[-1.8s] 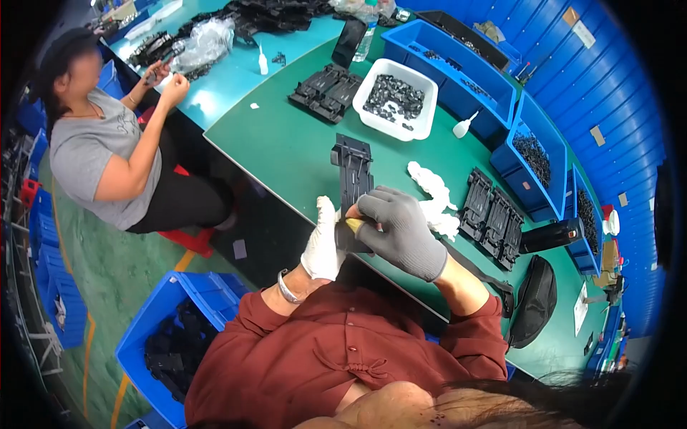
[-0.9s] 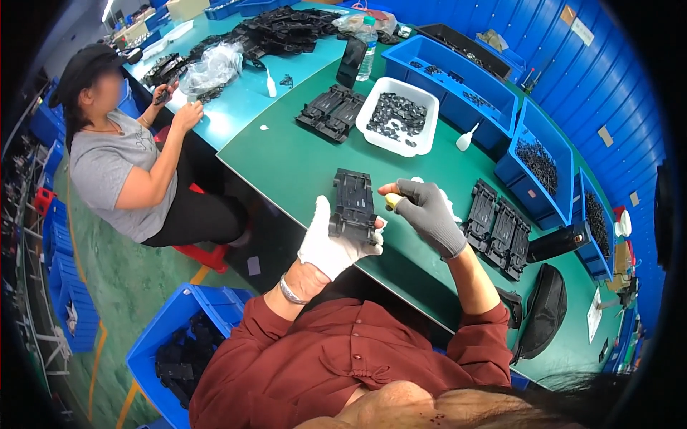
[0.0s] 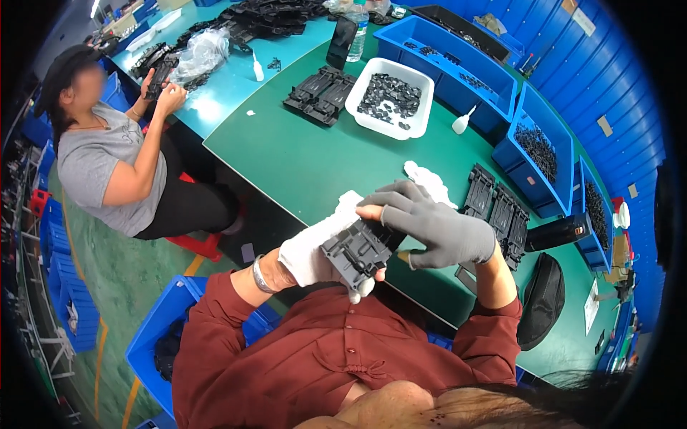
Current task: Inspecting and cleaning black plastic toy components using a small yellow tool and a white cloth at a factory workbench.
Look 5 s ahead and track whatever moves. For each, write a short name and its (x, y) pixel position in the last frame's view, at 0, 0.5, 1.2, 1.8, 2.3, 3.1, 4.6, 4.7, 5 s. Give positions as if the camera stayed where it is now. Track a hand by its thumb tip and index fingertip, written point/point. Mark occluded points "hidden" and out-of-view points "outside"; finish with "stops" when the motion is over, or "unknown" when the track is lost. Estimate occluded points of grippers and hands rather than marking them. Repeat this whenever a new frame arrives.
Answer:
black plastic toy car chassis: (363, 247) (349, 231) (342, 267) (354, 273) (355, 275) (355, 276) (348, 269) stops
left hand: (339, 197)/(388, 231) (305, 214)/(343, 198) (287, 236)/(347, 227) (314, 244)/(364, 232) (329, 249)/(368, 235) (328, 249)/(364, 235) (309, 251)/(355, 230) (311, 252)/(356, 230) (300, 244)/(358, 231)
right hand: (407, 255)/(360, 209) (349, 271)/(364, 206) (382, 262)/(367, 237) (383, 273)/(376, 252) (381, 273)/(377, 260) (382, 279)/(376, 260) (374, 270)/(372, 256) (374, 270)/(372, 257) (381, 264)/(384, 256)

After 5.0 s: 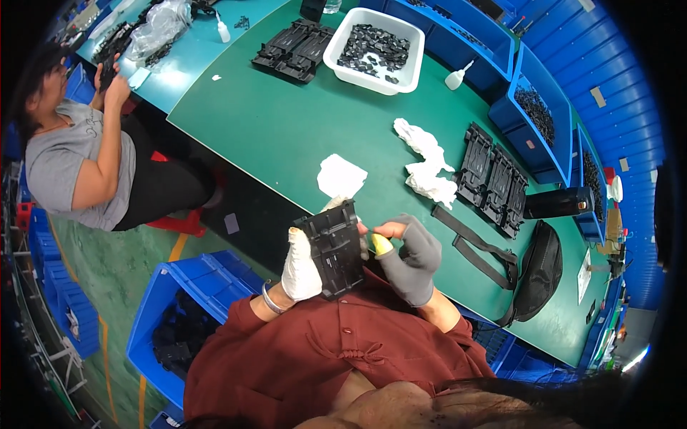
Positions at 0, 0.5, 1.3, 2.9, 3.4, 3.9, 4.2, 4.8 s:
black plastic toy car chassis: (334, 249) (330, 246) (318, 249) stops
small dark scraping blade: hidden (366, 219) (364, 202) hidden hidden hidden hidden hidden
left hand: (279, 223)/(344, 200) (272, 209)/(350, 218) (319, 252)/(333, 220) (263, 232)/(328, 210) (265, 234)/(334, 216) (266, 234)/(333, 219) stops
right hand: (373, 238)/(376, 230) (375, 220)/(367, 221) (374, 203)/(366, 204) (356, 224)/(341, 208) (342, 236)/(328, 220) (341, 236)/(329, 219) (344, 238)/(329, 219) (349, 245)/(334, 219)

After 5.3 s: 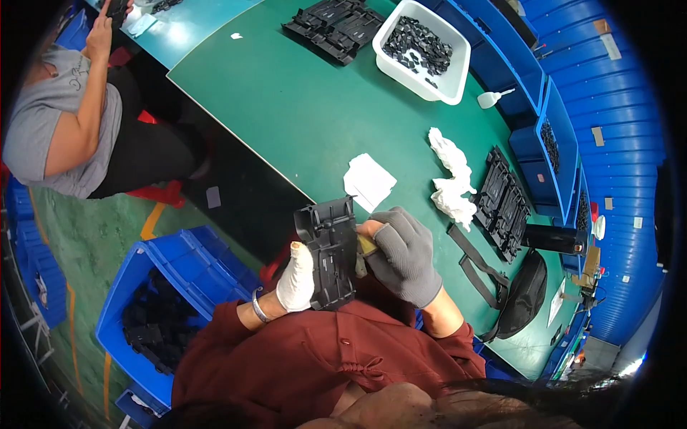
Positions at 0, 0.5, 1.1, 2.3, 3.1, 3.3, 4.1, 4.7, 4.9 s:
black plastic toy car chassis: (331, 254) (333, 255) (345, 249) (369, 261) (374, 264) (373, 264) (372, 263) (372, 264) (363, 256)
left hand: (287, 241)/(349, 229) (291, 238)/(355, 231) (303, 231)/(372, 228) (342, 254)/(381, 241) (348, 254)/(388, 249) (348, 255)/(387, 250) (357, 257)/(383, 252) (349, 253)/(389, 248) (333, 235)/(384, 235)
right hand: (369, 254)/(365, 228) (374, 251)/(367, 229) (385, 244)/(384, 227) (399, 269)/(416, 247) (398, 270)/(416, 251) (400, 270)/(416, 251) (399, 273)/(414, 252) (405, 261)/(411, 248) (415, 241)/(408, 235)

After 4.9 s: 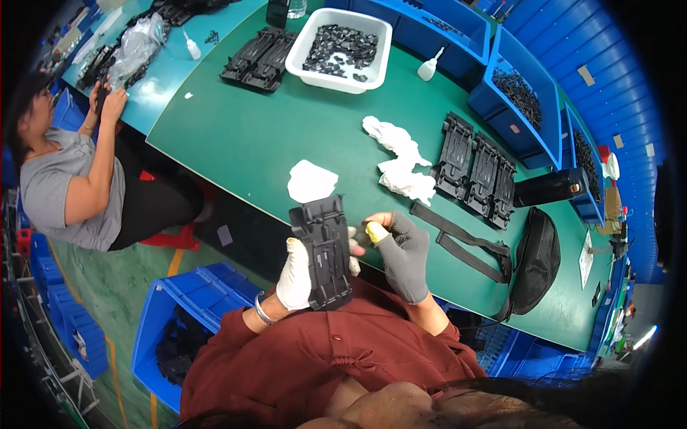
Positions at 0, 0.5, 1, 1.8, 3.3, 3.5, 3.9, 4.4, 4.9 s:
black plastic toy car chassis: (324, 253) (322, 252) (320, 251) (284, 244) (288, 246) (290, 248) (295, 248) (301, 249) (304, 250)
small dark scraping blade: (364, 224) (362, 213) (358, 211) (324, 187) (324, 183) (323, 184) hidden hidden hidden
left hand: (282, 237)/(350, 231) (275, 230)/(345, 228) (270, 226)/(341, 224) (283, 246)/(302, 212) (282, 237)/(306, 215) (287, 238)/(312, 222) (299, 240)/(319, 227) (311, 251)/(320, 234) (313, 255)/(320, 238)
right hand: (373, 229)/(366, 224) (373, 214)/(362, 212) (367, 210)/(361, 213) (341, 192)/(332, 185) (343, 189)/(333, 182) (339, 194)/(332, 185) (334, 235)/(315, 210) (336, 247)/(314, 215) (332, 246)/(313, 217)

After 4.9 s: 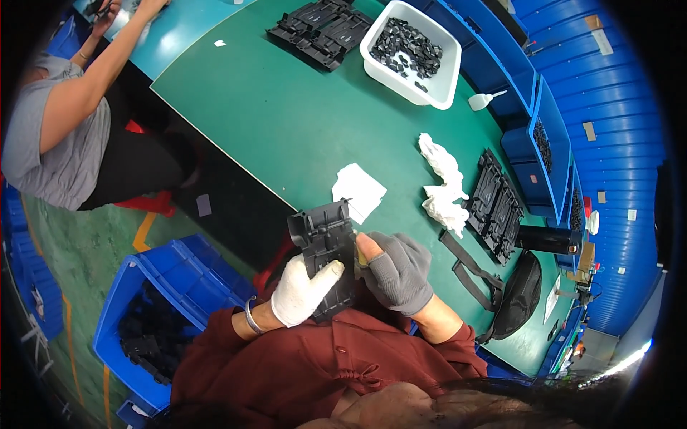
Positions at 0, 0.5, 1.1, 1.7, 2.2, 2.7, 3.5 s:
right hand: (365, 262)/(360, 233) (367, 263)/(359, 232) (365, 263)/(357, 234) (364, 264)/(360, 234) (362, 268)/(359, 237) (363, 267)/(361, 236) (363, 238)/(358, 228)

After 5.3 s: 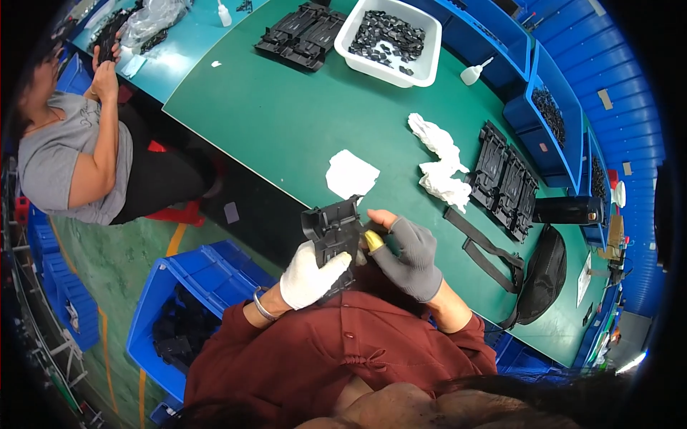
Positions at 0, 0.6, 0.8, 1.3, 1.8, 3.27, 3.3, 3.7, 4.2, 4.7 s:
black plastic toy car chassis: (336, 246) (340, 245) (340, 245) (342, 246) (343, 244) (324, 199) (320, 197) (275, 171) (305, 189) (325, 197)
left hand: (346, 258)/(357, 242) (347, 261)/(352, 246) (347, 262)/(353, 247) (350, 262)/(356, 248) (355, 262)/(362, 243) (290, 156)/(345, 158) (283, 154)/(341, 155) (281, 177)/(292, 135) (325, 213)/(330, 181) (345, 236)/(346, 208)
right hand: (372, 242)/(370, 215) (373, 254)/(370, 229) (372, 254)/(369, 230) (369, 254)/(369, 227) (371, 254)/(368, 228) (390, 211)/(382, 189) (388, 211)/(380, 190) (377, 222)/(366, 201) (338, 229)/(332, 218) (327, 243)/(315, 233)

